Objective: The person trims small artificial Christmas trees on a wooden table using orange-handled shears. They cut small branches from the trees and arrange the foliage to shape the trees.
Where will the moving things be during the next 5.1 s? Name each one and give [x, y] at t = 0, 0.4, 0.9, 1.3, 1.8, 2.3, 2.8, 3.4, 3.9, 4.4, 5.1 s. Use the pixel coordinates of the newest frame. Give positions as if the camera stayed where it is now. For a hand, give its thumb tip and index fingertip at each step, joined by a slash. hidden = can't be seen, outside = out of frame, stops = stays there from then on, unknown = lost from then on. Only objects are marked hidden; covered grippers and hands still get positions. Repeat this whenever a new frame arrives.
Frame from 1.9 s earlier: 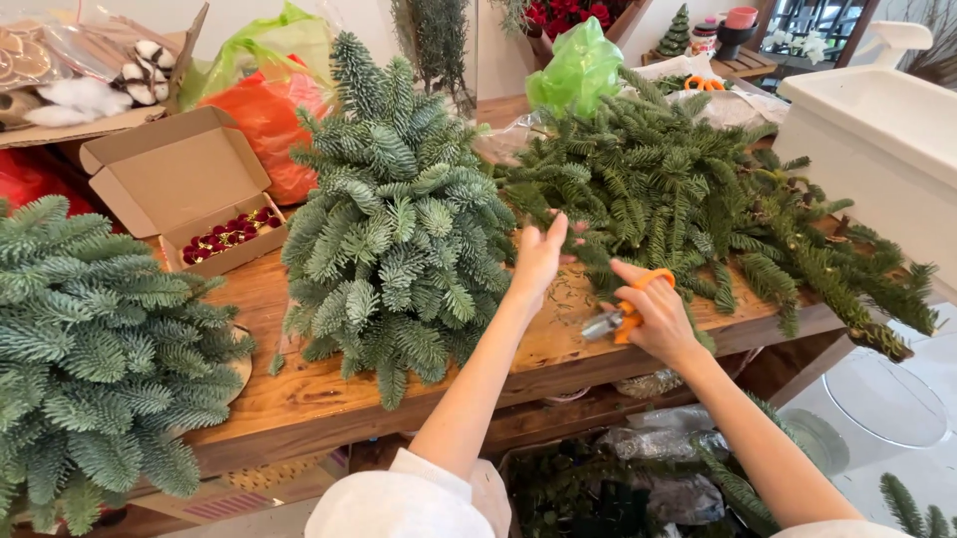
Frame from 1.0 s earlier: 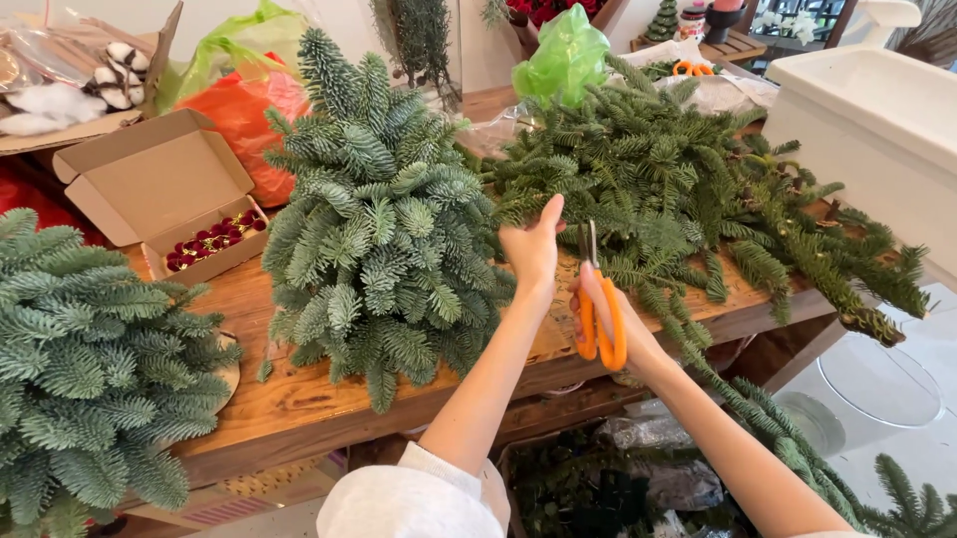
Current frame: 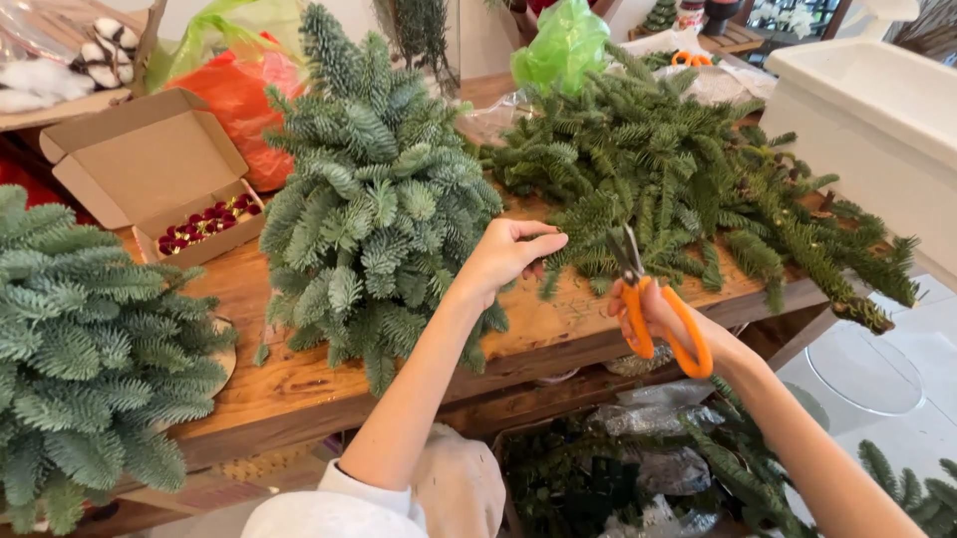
orange-handled shears: [649, 306] [641, 376] [640, 489] [643, 537] outside outside outside [696, 533] [615, 306] [582, 276] [582, 276]
small green fir sprig: [576, 247] [581, 330] [590, 424] [583, 462] [581, 467] [588, 470] [593, 461] [589, 447] [429, 414] [250, 191] hidden
left hand: [566, 241]/[558, 233] [581, 345]/[568, 328] [574, 403]/[576, 405] [579, 469]/[578, 462] [583, 476]/[581, 479] [588, 479]/[587, 486] [592, 470]/[598, 471] [591, 464]/[588, 471] [448, 419]/[449, 406] [266, 197]/[243, 164] [297, 183]/[280, 168]
right hand: [647, 280]/[611, 299] [613, 385]/[604, 378] [621, 462]/[611, 478] [615, 526]/outside outside/[652, 525] outside outside outside [603, 328]/[614, 297] [486, 192]/[498, 178] [390, 122]/[420, 101]

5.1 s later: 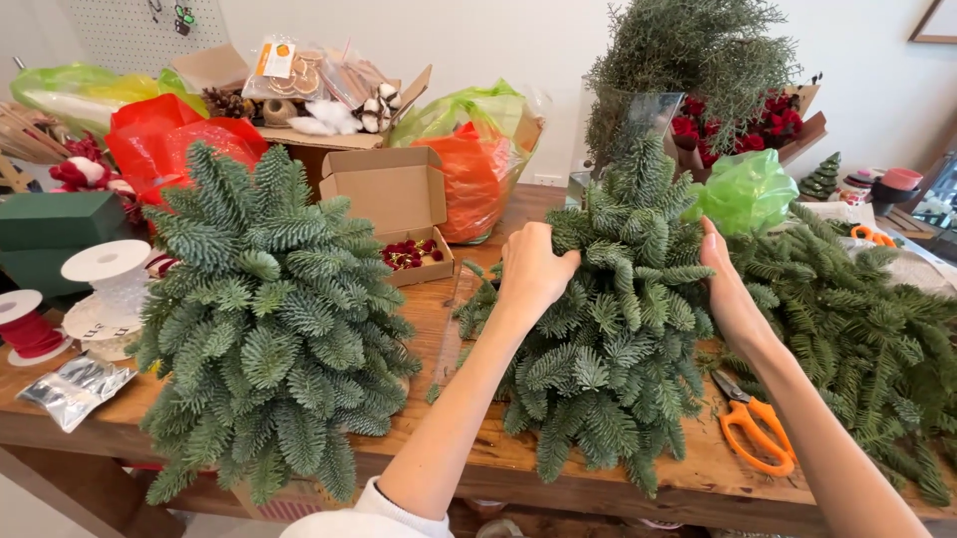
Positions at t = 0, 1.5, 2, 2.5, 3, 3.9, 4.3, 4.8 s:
small pointed fir tree: [606, 311] [606, 311] [606, 311] [606, 311] [606, 311] [591, 303] [586, 306] [604, 313]
left hand: [570, 254]/[544, 236] [592, 260]/[580, 261] [507, 255]/[504, 252] [562, 267]/[551, 254] [496, 416]/[474, 408] [508, 361]/[476, 376] [498, 368]/[473, 380] [474, 320]/[459, 333]
right hand: [707, 233]/[706, 219] [709, 234]/[702, 218] [817, 277]/[777, 251] [749, 380]/[732, 362] [744, 358]/[709, 354] [662, 348]/[658, 344] [662, 341]/[653, 346] [706, 388]/[699, 366]

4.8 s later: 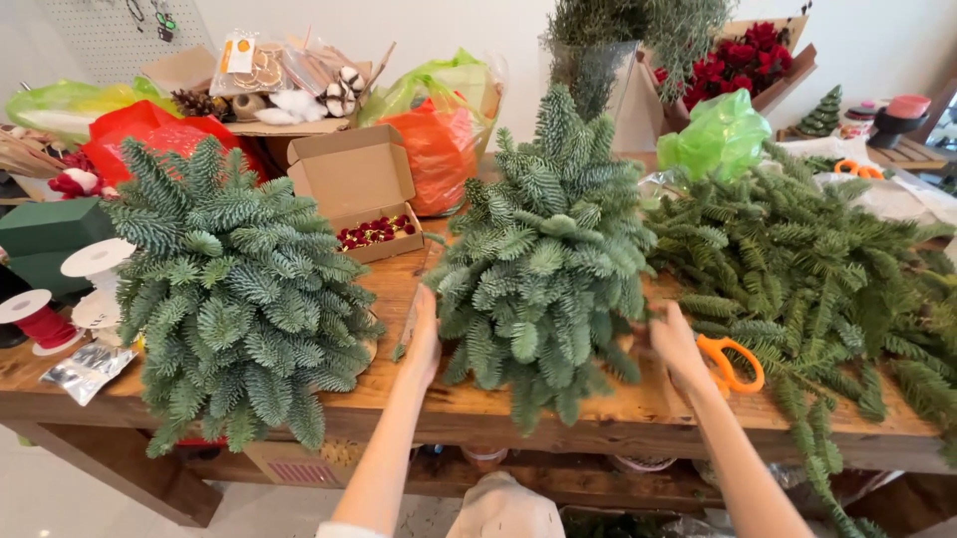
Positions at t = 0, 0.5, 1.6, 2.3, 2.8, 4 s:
orange-handled shears: [719, 356] [719, 356] [719, 356] [684, 358] [848, 385] [769, 423]
left hand: [421, 278]/[420, 294] [442, 268]/[427, 262] [428, 310]/[428, 314] [474, 377]/[471, 368] [705, 332]/[709, 328] [744, 291]/[729, 291]
right hand: [654, 326]/[651, 307] [655, 364]/[660, 344] [637, 284]/[632, 280] [695, 373]/[708, 332] [826, 407]/[860, 354] [772, 399]/[744, 393]

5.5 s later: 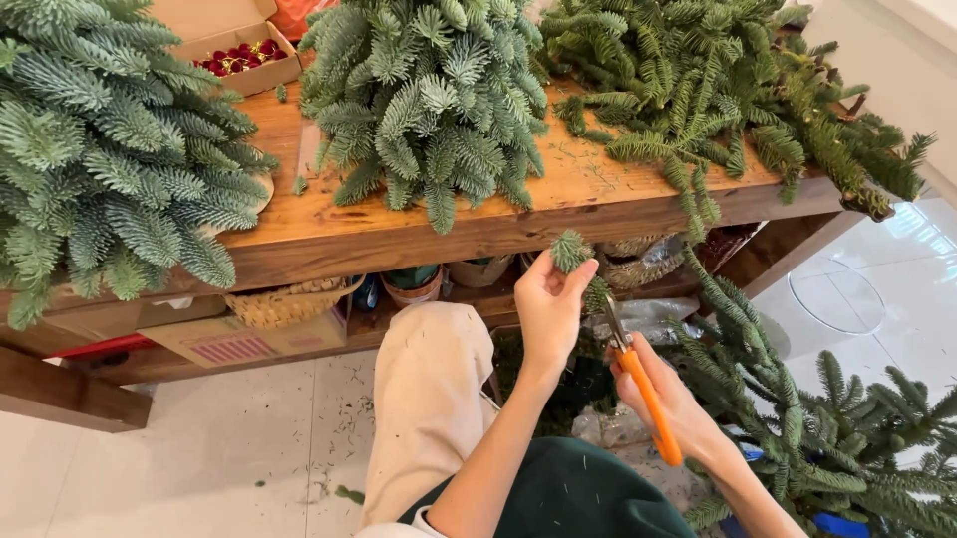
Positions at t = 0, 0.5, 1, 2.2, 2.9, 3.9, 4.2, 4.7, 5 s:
orange-handled shears: [634, 371] [635, 367] [640, 383] [672, 308] [539, 178] [610, 172] [622, 176] stops
small blue-green fir sprig: [576, 260] [582, 268] [566, 263] [573, 261] [448, 220] [401, 4] [407, 7] [412, 11] [416, 5]
left hand: [593, 261]/[585, 274] [598, 268]/[579, 297] [581, 263]/[577, 268] [599, 265]/[588, 262] [477, 218]/[472, 197] [386, 15]/outside [376, 14]/outside [377, 16]/outside [385, 16]/outside
right hand: [615, 372]/[616, 377] [616, 371]/[632, 382] [660, 359]/[623, 411] [628, 312]/[643, 304] [500, 207]/[516, 184] [564, 177]/[575, 160] [581, 180]/[591, 169] stops

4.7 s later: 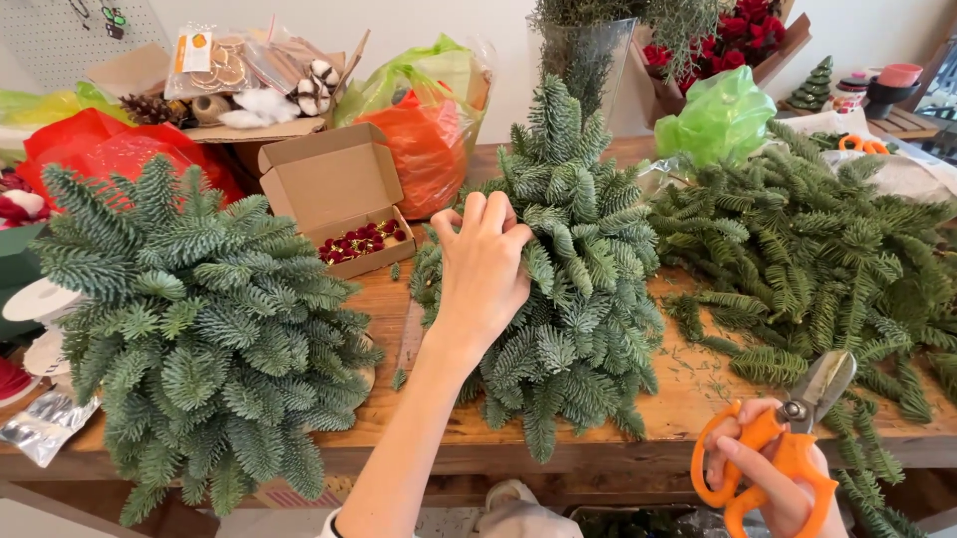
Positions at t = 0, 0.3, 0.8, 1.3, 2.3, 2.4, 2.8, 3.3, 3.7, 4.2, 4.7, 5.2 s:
orange-handled shears: [778, 444] [770, 443] [760, 439] [759, 443] [775, 449] [775, 450] [762, 446] [765, 450] [817, 463] [838, 487] [850, 492] [842, 492]
small blue-green fir sprig: [537, 265] [540, 255] [540, 253] [534, 248] [531, 267] [531, 268] [531, 264] [535, 263] [525, 245] [530, 256] [520, 254] [530, 255]
left hand: [502, 264]/[517, 252] [509, 261]/[518, 247] [517, 261]/[521, 247] [530, 258]/[514, 236] [500, 271]/[519, 242] [499, 268]/[520, 240] [504, 271]/[525, 239] [510, 264]/[532, 238] [495, 247]/[500, 234] [540, 261]/[518, 273] [522, 260]/[507, 295] [514, 269]/[537, 242]
right hand: [728, 435]/[731, 419] [721, 434]/[727, 419] [715, 436]/[718, 417] [715, 438]/[719, 419] [731, 443]/[736, 428] [732, 443]/[737, 426] [719, 442]/[725, 430] [721, 442]/[723, 427] [763, 455]/[774, 439] [786, 475]/[797, 460] [794, 480]/[810, 469] [792, 478]/[803, 467]

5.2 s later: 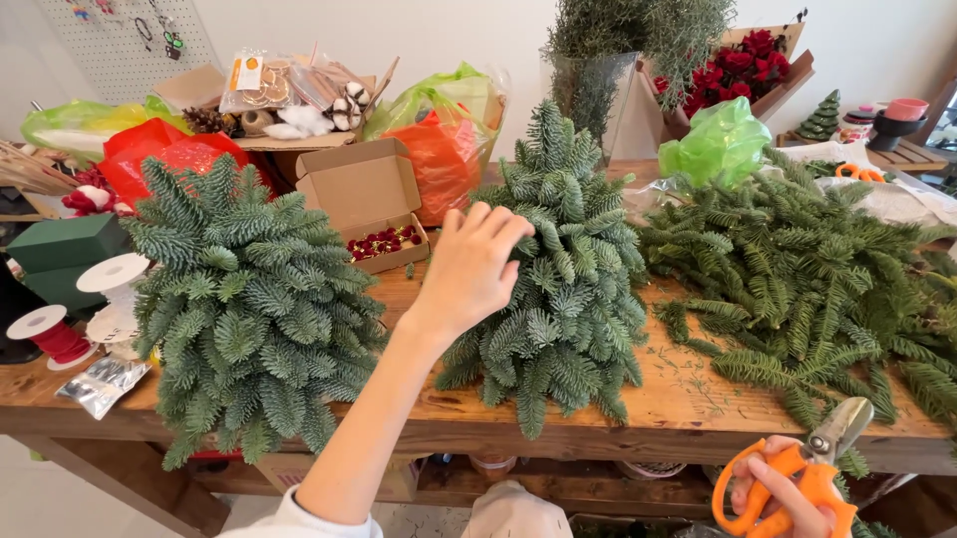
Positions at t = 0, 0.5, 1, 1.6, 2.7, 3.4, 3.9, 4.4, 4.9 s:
orange-handled shears: [800, 472] [815, 479] [820, 482] [776, 428] [732, 369] stops
small pointed fir tree: [546, 273] [546, 273] [546, 273] [546, 273] [538, 274] [536, 275] [541, 274] [565, 268] [566, 268]
left hand: [511, 259]/[531, 236] [519, 251]/[512, 249] [528, 243]/[512, 263] [521, 256]/[519, 229] [459, 375]/[441, 365] [455, 357]/[435, 357] [449, 352]/[436, 353] [451, 281]/[448, 283] [457, 276]/[454, 277]
right hand: [757, 460]/[768, 451] [772, 466]/[782, 459] [772, 468]/[781, 458] [739, 426]/[757, 407] [631, 303]/[627, 312] [658, 280]/[641, 290] [652, 253]/[647, 255] [714, 338]/[695, 335] [700, 352]/[694, 357]

